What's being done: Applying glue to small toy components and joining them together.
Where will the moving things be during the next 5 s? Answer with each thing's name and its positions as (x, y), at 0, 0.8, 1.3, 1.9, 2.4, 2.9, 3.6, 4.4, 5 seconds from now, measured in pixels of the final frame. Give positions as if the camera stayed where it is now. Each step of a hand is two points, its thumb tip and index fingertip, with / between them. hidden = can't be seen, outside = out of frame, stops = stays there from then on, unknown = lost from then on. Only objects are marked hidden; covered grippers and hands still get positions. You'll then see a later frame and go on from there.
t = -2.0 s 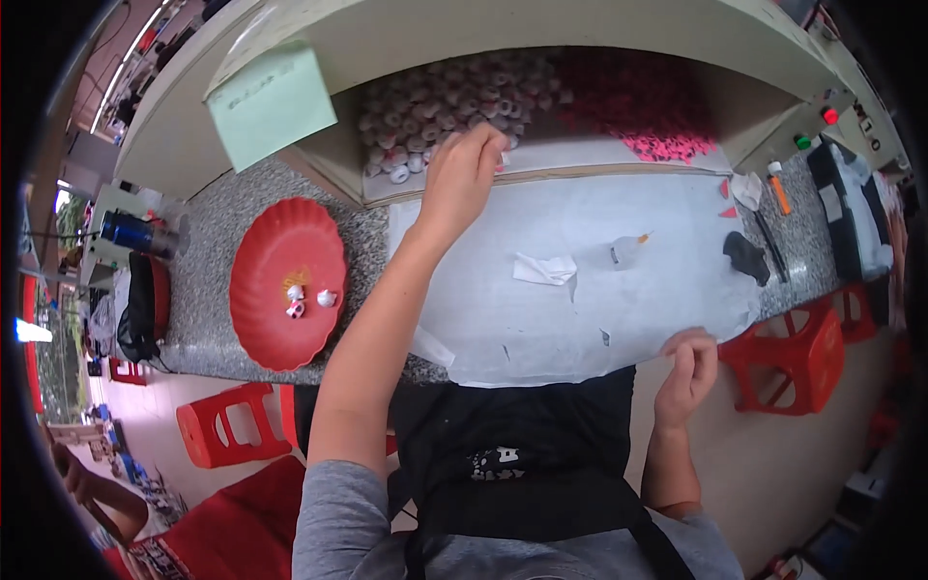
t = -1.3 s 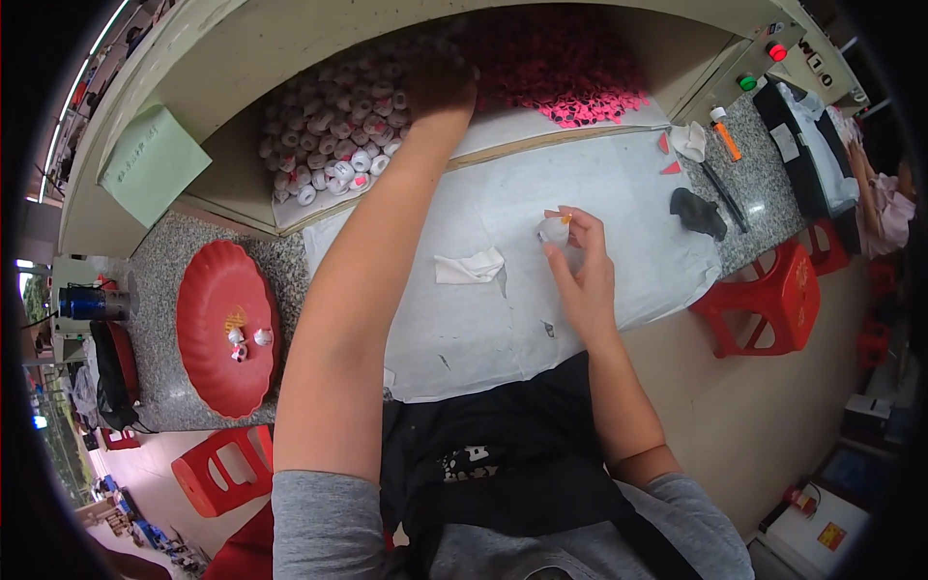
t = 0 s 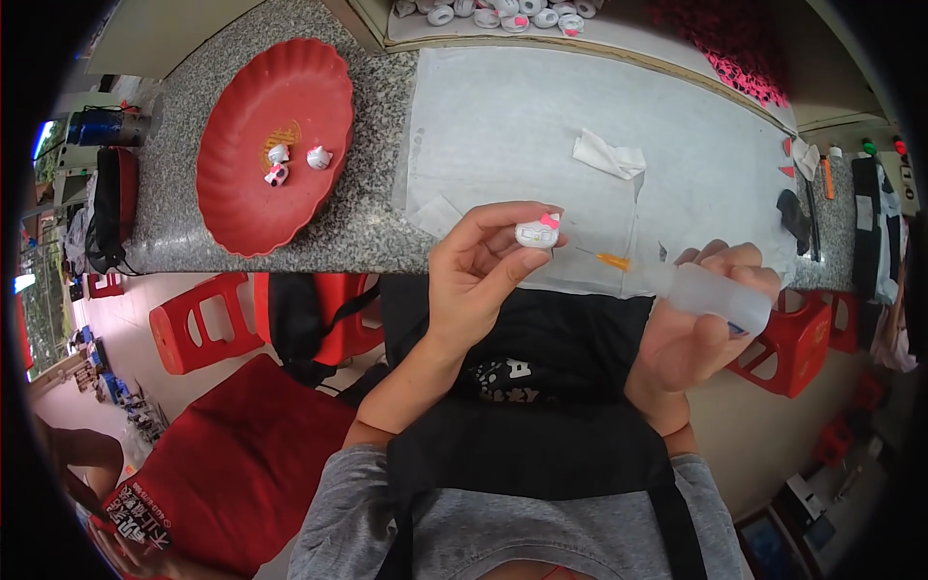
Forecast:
glue bottle with orange needle tip: (710, 296) (649, 325) (651, 339) (649, 343) (657, 343) (718, 259) (805, 280) (705, 266) (579, 286)
white cat toy head with pink bow: (538, 232) (546, 235) (548, 239) (551, 244) (546, 189) (540, 145) (579, 73) (610, 17) (610, 17)
black cloth scrap: (793, 217) (793, 217) (793, 217) (793, 217) (793, 217) (793, 217) (793, 217) (596, 205) (588, 203)
right hand: (708, 323)/(741, 271) (598, 362)/(684, 315) (607, 385)/(683, 330) (608, 386)/(684, 336) (613, 380)/(690, 338) (697, 272)/(731, 262) (792, 268)/(805, 265) (681, 245)/(684, 214) (571, 248)/(559, 250)

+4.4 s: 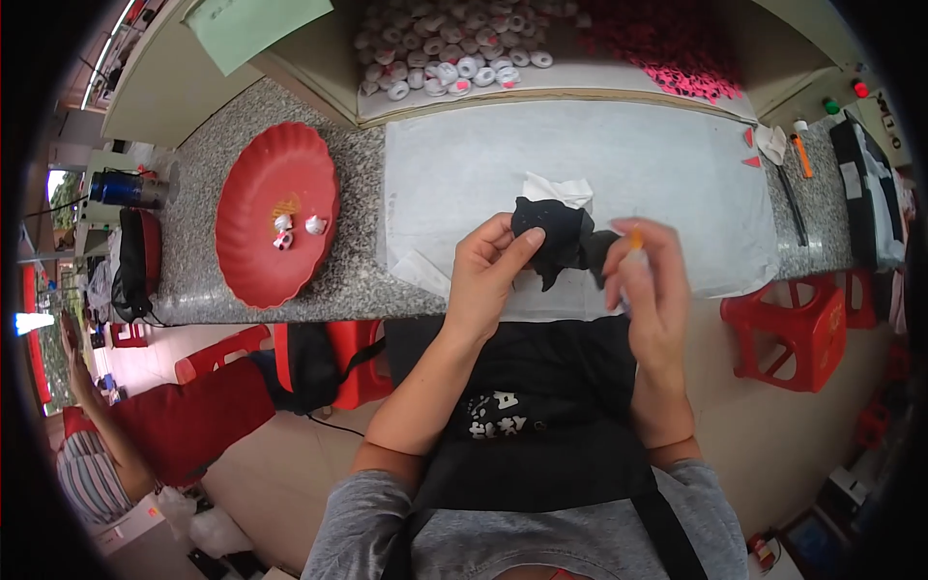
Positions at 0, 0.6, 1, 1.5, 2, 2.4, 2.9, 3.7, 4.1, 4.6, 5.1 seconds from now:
glue bottle with orange needle tip: (635, 273) (526, 311) (517, 320) (526, 320) (550, 330) (539, 337) (539, 348) (552, 326) (563, 272) (538, 300) (523, 296)
black cloth scrap: (558, 236) (546, 235) (535, 249) (478, 225) (553, 259) (549, 269) (459, 236) (427, 169) (417, 181) stops
slim black knife: (792, 204) (792, 204) (792, 204) (792, 204) (792, 204) (792, 204) (792, 204) (792, 204) (791, 198) (790, 191) (789, 184)
left hand: (537, 233)/(548, 229) (487, 270)/(507, 247) (484, 267)/(497, 250) (437, 247)/(439, 221) (500, 275)/(507, 258) (499, 279)/(506, 271) (416, 241)/(429, 217) (390, 186)/(384, 179) (531, 307)/(509, 222) (542, 310)/(538, 260) (514, 276)/(525, 236)
right hand: (615, 258)/(613, 229) (516, 279)/(509, 282) (506, 287)/(495, 294) (514, 293)/(512, 303) (536, 292)/(527, 313) (526, 290)/(515, 316) (525, 296)/(514, 328) (540, 279)/(532, 304) (562, 267)/(548, 270) (735, 225)/(729, 207) (793, 204)/(798, 181)

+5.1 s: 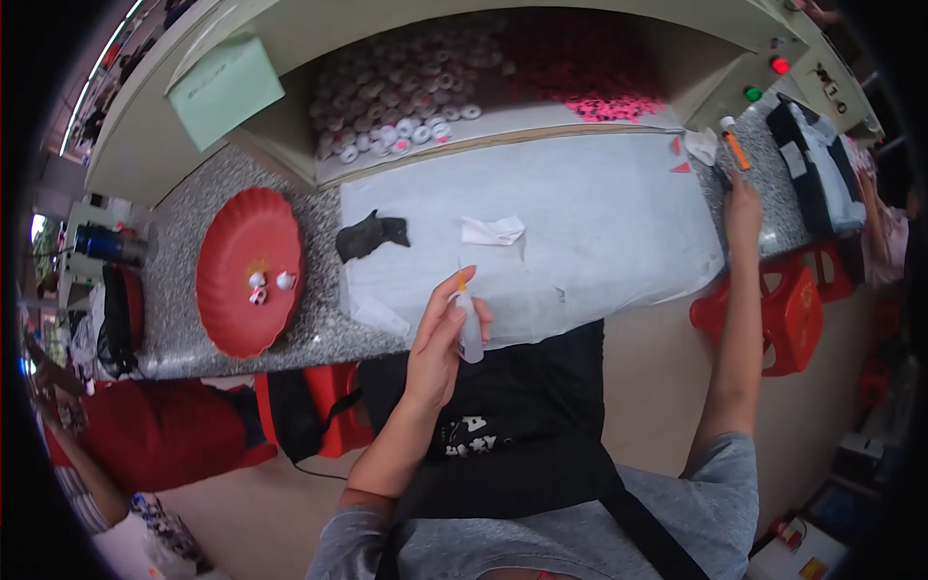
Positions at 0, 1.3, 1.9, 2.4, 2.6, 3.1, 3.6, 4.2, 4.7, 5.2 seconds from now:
glue bottle with orange needle tip: (468, 325) (460, 352) (465, 351) (461, 363) (463, 361) (473, 357) (415, 340) (372, 346) (413, 326) (441, 345)
black cloth scrap: (371, 235) (371, 235) (371, 235) (371, 235) (371, 235) (371, 235) (371, 235) (388, 257) (437, 299) (707, 206)
slim black knife: (724, 180) (532, 265) (530, 297) (535, 302) (534, 311) (540, 305) (748, 202) (733, 216) stops
left hand: (457, 307)/(465, 272) (460, 306)/(474, 317) (467, 308)/(482, 318) (476, 318)/(477, 326) (473, 317)/(480, 325) (473, 312)/(490, 335) (402, 304)/(416, 307) (363, 316)/(378, 316) (410, 309)/(420, 310) (446, 311)/(459, 319)
right hand: (732, 197)/(733, 175) (551, 284)/(510, 260) (545, 302)/(504, 283) (550, 306)/(514, 288) (549, 309)/(514, 293) (554, 306)/(516, 289) (743, 215)/(742, 188) (384, 265)/(366, 249) (415, 300)/(409, 294) (690, 187)/(706, 179)

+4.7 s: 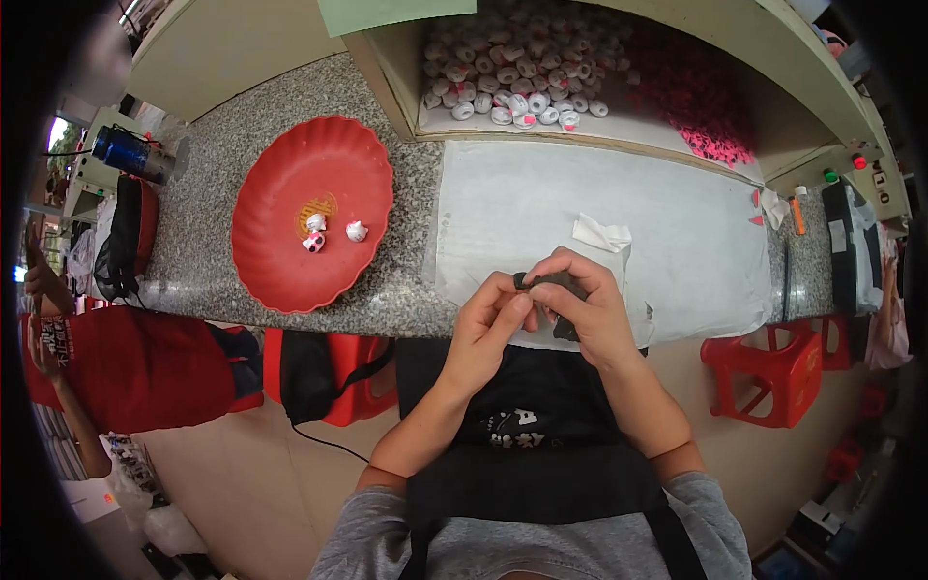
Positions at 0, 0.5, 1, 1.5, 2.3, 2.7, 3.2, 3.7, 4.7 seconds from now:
glue bottle with orange needle tip: (522, 316) (548, 342) (625, 293) (697, 311) (727, 293) (718, 316) (676, 317) (706, 318) (651, 389)
white cat toy head with pink bow: hidden hidden hidden hidden hidden hidden (570, 169) (559, 300) hidden
black cloth scrap: (558, 294) (782, 265) (745, 254) stops
left hand: (525, 298)/(531, 301) (564, 308)/(569, 318) (624, 269)/(632, 266) (632, 81)/(633, 73) (600, 146)/(599, 136) (630, 67)/(632, 59) (574, 179)/(573, 153) (553, 318)/(545, 271) unknown
right hand: (541, 291)/(534, 282) (775, 245)/(787, 242) (617, 319)/(630, 268) (688, 320)/(698, 288) (717, 297)/(725, 283) (709, 319)/(716, 302) (675, 331)/(675, 289) (717, 331)/(719, 297) (621, 422)/(679, 383)

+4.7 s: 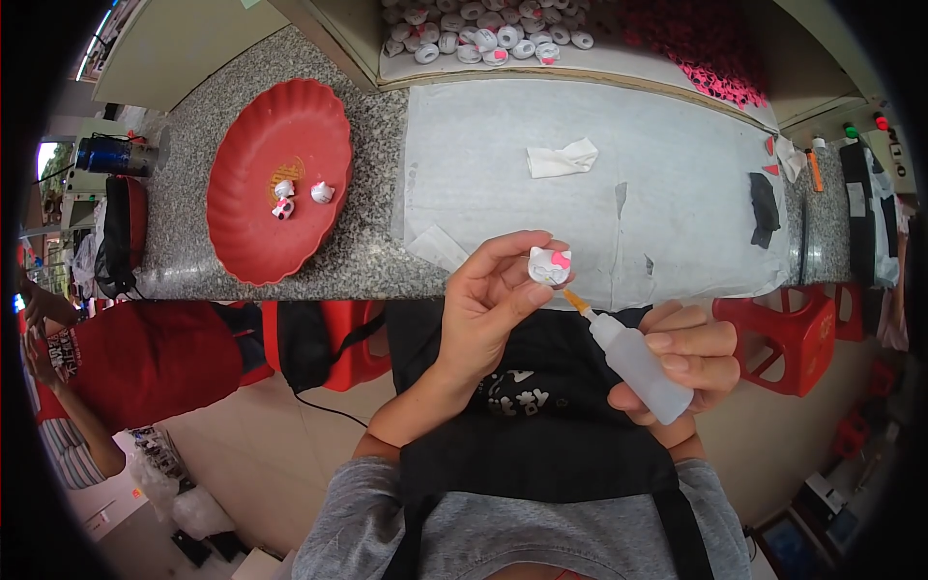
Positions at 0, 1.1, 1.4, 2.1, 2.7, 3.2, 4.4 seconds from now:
glue bottle with orange needle tip: (639, 368) (638, 373) (702, 330) (724, 278) (627, 271) (664, 299) (683, 365)
white cat toy head with pink bow: hidden (551, 268) (517, 207) (592, 44) stops
orange lighter: (816, 173) (816, 173) (816, 173) (816, 173) (810, 162) (824, 224) (719, 370)
right hand: (602, 405)/(673, 365) (594, 410)/(667, 378) (673, 350)/(723, 333) (710, 292)/(743, 287) (815, 179)/(818, 174) (809, 233)/(821, 228) (728, 365)/(698, 364)

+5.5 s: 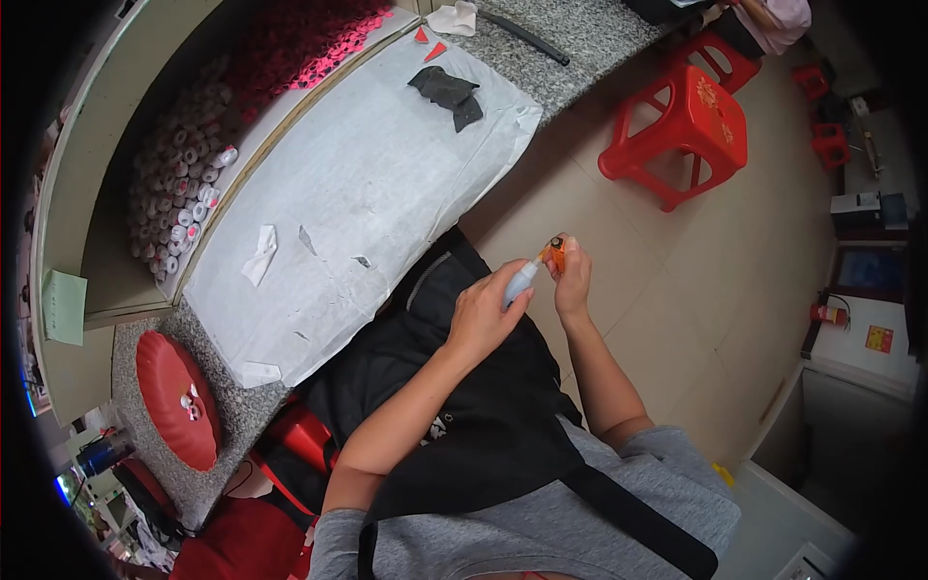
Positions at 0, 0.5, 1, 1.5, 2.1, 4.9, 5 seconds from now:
glue bottle with orange needle tip: (521, 283) (456, 245) (318, 255) (336, 250) (357, 234) (431, 210) (430, 210)
orange lighter: (555, 252) (582, 13) outside stops
left hand: (530, 292)/(524, 266) (474, 252)/(464, 222) (334, 253)/(329, 222) (175, 548)/(196, 501) unknown
right hand: (575, 237)/(552, 263) (585, 28)/(586, 15) (459, 46)/(452, 26) (342, 272)/(332, 227) (363, 251)/(357, 207) (430, 220)/(418, 165) (430, 221)/(417, 166)

